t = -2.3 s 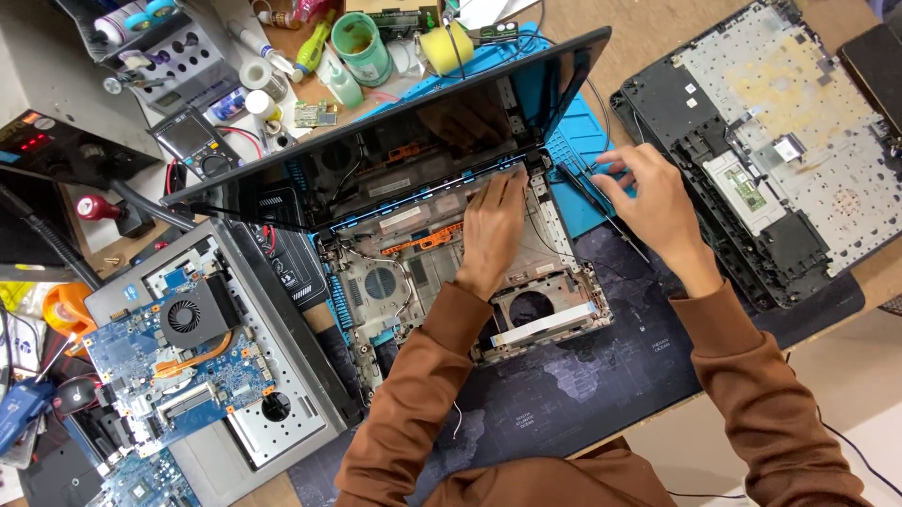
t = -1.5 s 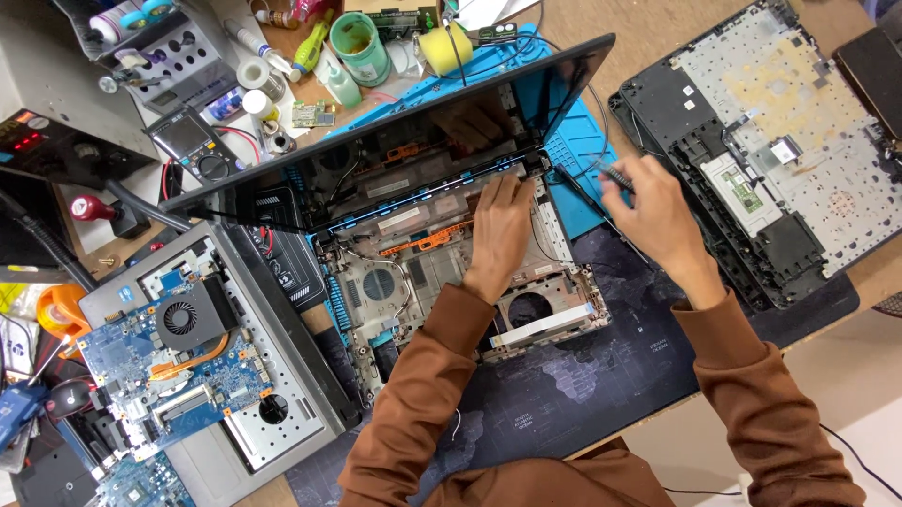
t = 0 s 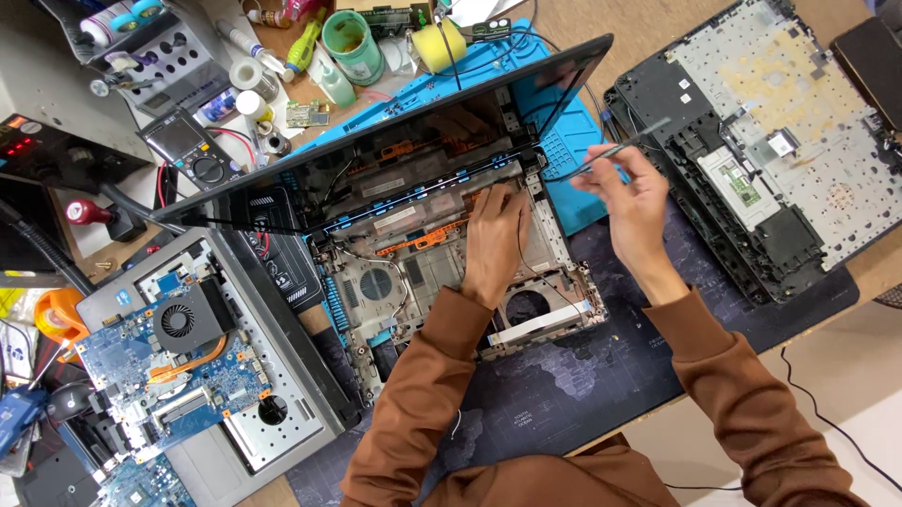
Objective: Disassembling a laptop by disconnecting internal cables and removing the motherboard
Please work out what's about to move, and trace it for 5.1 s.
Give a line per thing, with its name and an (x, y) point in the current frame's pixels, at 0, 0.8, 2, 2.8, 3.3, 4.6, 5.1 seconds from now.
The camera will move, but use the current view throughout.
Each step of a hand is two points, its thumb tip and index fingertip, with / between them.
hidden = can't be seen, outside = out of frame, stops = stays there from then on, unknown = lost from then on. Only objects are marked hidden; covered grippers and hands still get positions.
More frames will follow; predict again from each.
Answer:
metal tweezers: (620, 146) (586, 176) (586, 179) (583, 183) (577, 186) (587, 181) (610, 166)
thin black internal laptop wire: (526, 261) (511, 253) (508, 247) (482, 264) (489, 269) (480, 271) (448, 265)
left hand: (522, 201)/(524, 198) (513, 197)/(515, 192) (513, 201)/(514, 202) (482, 215)/(484, 219) (508, 232)/(504, 239) (475, 218)/(475, 229) (458, 222)/(454, 233)
right hand: (598, 161)/(594, 152) (561, 177)/(573, 170) (561, 179)/(572, 174) (562, 186)/(574, 180) (555, 192)/(566, 184) (566, 186)/(571, 180) (594, 172)/(580, 182)

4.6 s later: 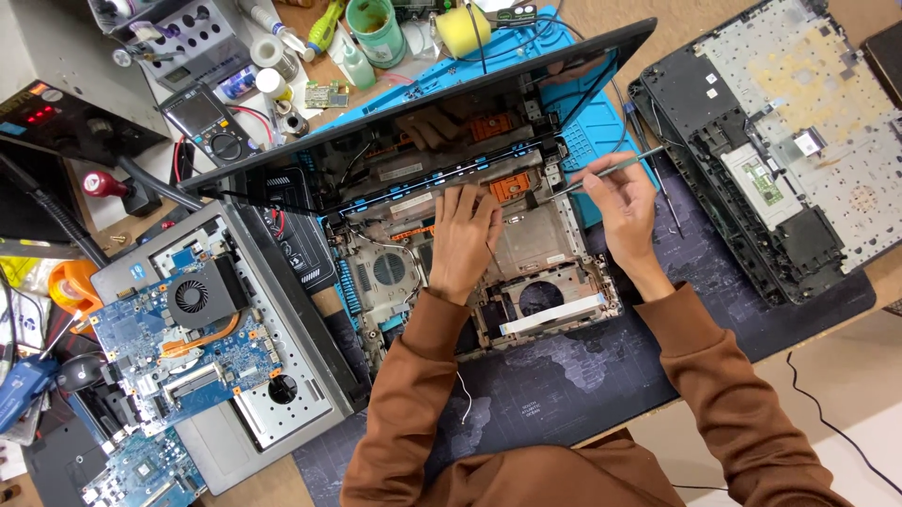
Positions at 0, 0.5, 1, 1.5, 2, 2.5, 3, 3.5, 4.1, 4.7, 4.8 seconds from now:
metal tweezers: (609, 170) (633, 156) (571, 187) (536, 191) (537, 189) (537, 195) (540, 193) (502, 230) (500, 236) stops
thin black internal laptop wire: (495, 258) (463, 250) (456, 256) (457, 260) (463, 248) (466, 264) (470, 255) (456, 265) stops
left hand: (492, 204)/(492, 215) (475, 208)/(470, 218) (476, 224)/(470, 230) (472, 227)/(468, 235) (469, 218)/(467, 228) (472, 218)/(467, 231) (479, 226)/(470, 238) (469, 241)/(464, 239) (464, 236)/(461, 239) (461, 228)/(458, 235) (461, 228)/(458, 235)
right hand: (588, 174)/(592, 168) (616, 161)/(601, 171) (554, 189)/(539, 186) (523, 195)/(531, 183) (528, 191)/(535, 182) (523, 199)/(530, 190) (533, 193)/(538, 185) (507, 234)/(496, 230) (508, 238)/(491, 231) stops

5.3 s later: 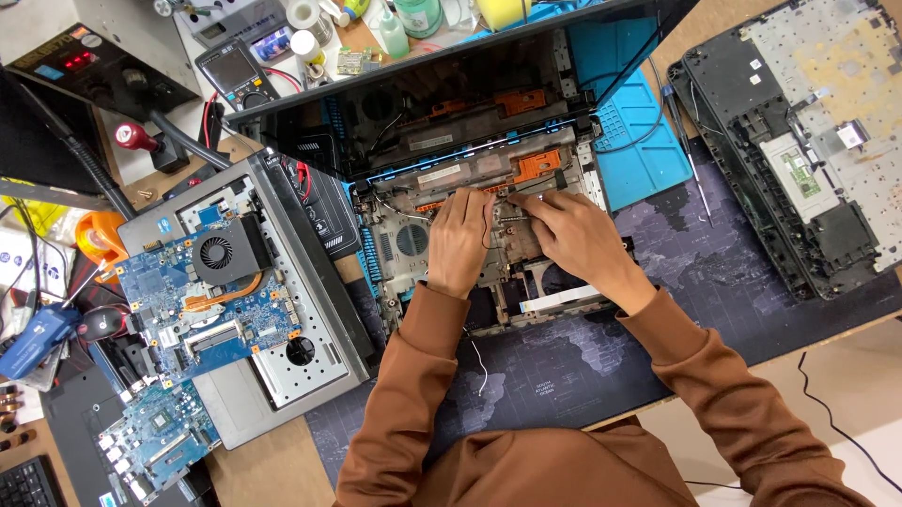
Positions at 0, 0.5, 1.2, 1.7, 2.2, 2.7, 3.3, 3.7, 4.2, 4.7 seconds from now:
thin black internal laptop wire: (485, 237) (489, 225) (498, 218) (497, 225) (497, 230) (499, 234) (498, 233) (500, 228) (501, 241) (502, 241)
left hand: (492, 199)/(486, 203) (485, 215)/(481, 226) (499, 215)/(496, 218) (494, 226)/(486, 233) (493, 240)/(494, 241) (498, 249)/(497, 248) (503, 255)/(500, 258) (511, 259)/(508, 260) (501, 279)/(502, 284) (514, 292)/(510, 294)

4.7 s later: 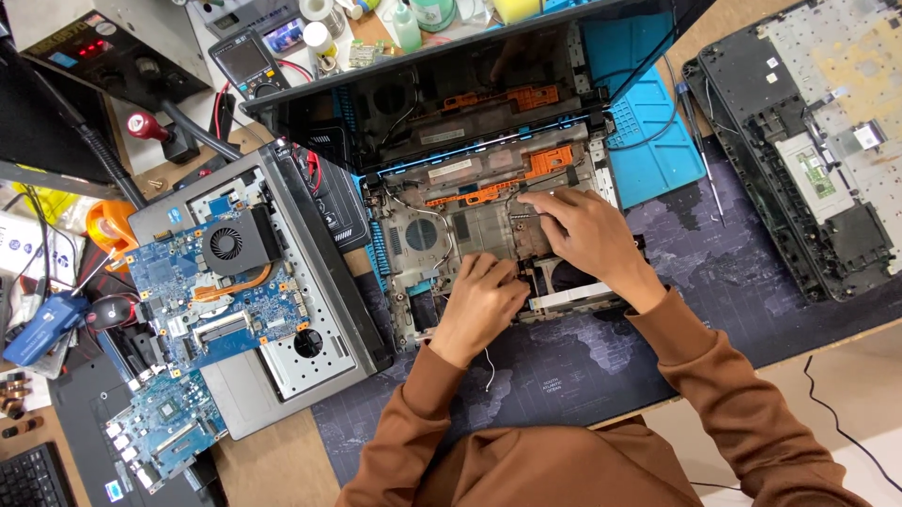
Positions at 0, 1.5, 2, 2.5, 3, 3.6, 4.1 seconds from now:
open laptop chassis with screen: (488, 177) (488, 177) (488, 177) (504, 195) (522, 173) (545, 171) (597, 239)
metal tweezers: (531, 215) (584, 184) (570, 65) (622, 190) (677, 109) (735, 121) (808, 209)
left hand: (524, 288)/(519, 290) (515, 303)/(513, 281) (517, 301)/(509, 277) (522, 335)/(515, 281) (533, 307)/(536, 262) (547, 307)/(553, 259) (353, 174)/(377, 205)
right hand: (547, 212)/(519, 200) (568, 168)/(548, 163) (530, 46)/outside (586, 144)/(570, 140) (614, 72)/(613, 66) (667, 72)/(671, 65) (727, 146)/(721, 143)

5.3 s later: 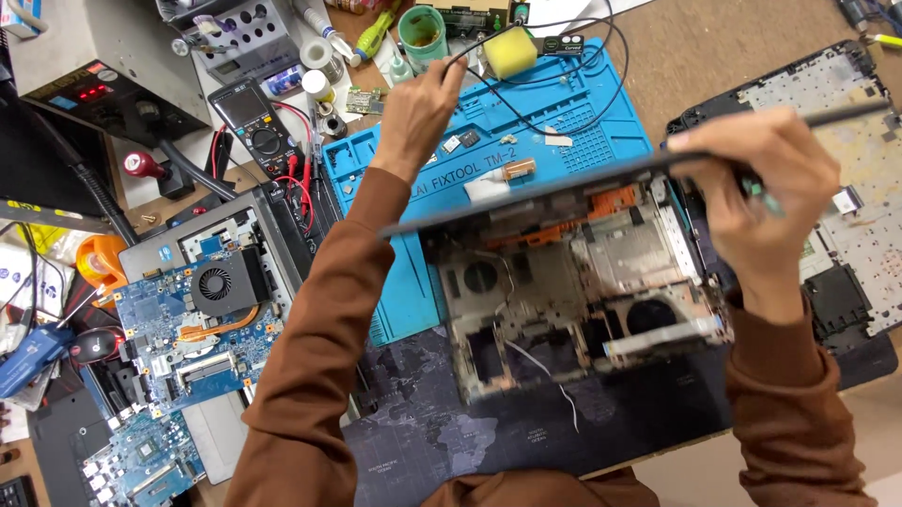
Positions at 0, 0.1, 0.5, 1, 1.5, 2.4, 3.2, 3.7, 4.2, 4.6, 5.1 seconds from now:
open laptop chassis with screen: (571, 246) (561, 223) (552, 207) (577, 239) (561, 195) (540, 185) stops
metal tweezers: (757, 193) (745, 151) (737, 119) (771, 159) (734, 106) (673, 133) (465, 249) (300, 189) (278, 24) (279, 19) hidden
looped black cable: (620, 85) (617, 82) (601, 35) stops
small glue bottle with white nozzle: (513, 170) (513, 170) (513, 166) (514, 163) (451, 163) (318, 164) (362, 207) stops
left hand: (438, 78)/(457, 58) (422, 85)/(453, 57) (447, 143)/(457, 142) (490, 176)/(515, 185) (397, 140)/(414, 135) (339, 169)/(328, 150) (379, 217)/(358, 187) stops
right hand: (683, 142)/(683, 141) (673, 106)/(673, 105) (663, 78)/(658, 80) (682, 110)/(683, 112) (662, 61)/(665, 57) (632, 87)/(623, 76) (474, 266)/(447, 233) (286, 186)/(274, 181) (274, 30)/(269, 20) (265, 17)/(264, 15) (264, 22)/(256, 27)

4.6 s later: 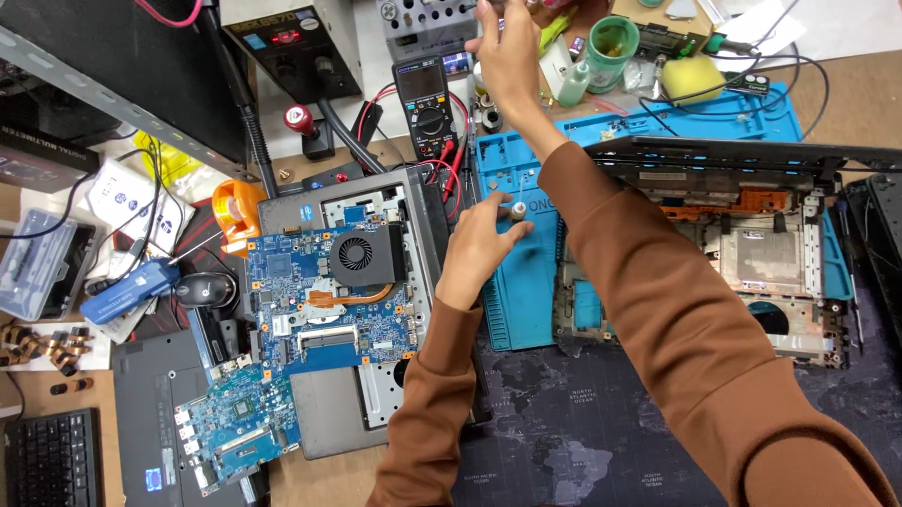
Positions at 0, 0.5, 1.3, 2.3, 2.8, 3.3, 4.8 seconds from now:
small glue bottle with white nozzle: (517, 211) (516, 209) (515, 208) (513, 228) (514, 311) (533, 327) (524, 289)
thin metal needle: hidden hidden hidden hidden (543, 302) (559, 319) hidden
left hand: (532, 225)/(512, 199) (530, 226)/(512, 194) (526, 228)/(515, 196) (527, 237)/(529, 224) (516, 323)/(532, 298) (539, 319)/(553, 336) (534, 305)/(528, 271)
right hand: (484, 1)/outside (475, 6)/(463, 9) (480, 50)/(458, 9) (519, 201)/(493, 195) (569, 299)/(557, 288) (575, 315)/(563, 309) (535, 300)/(534, 259)

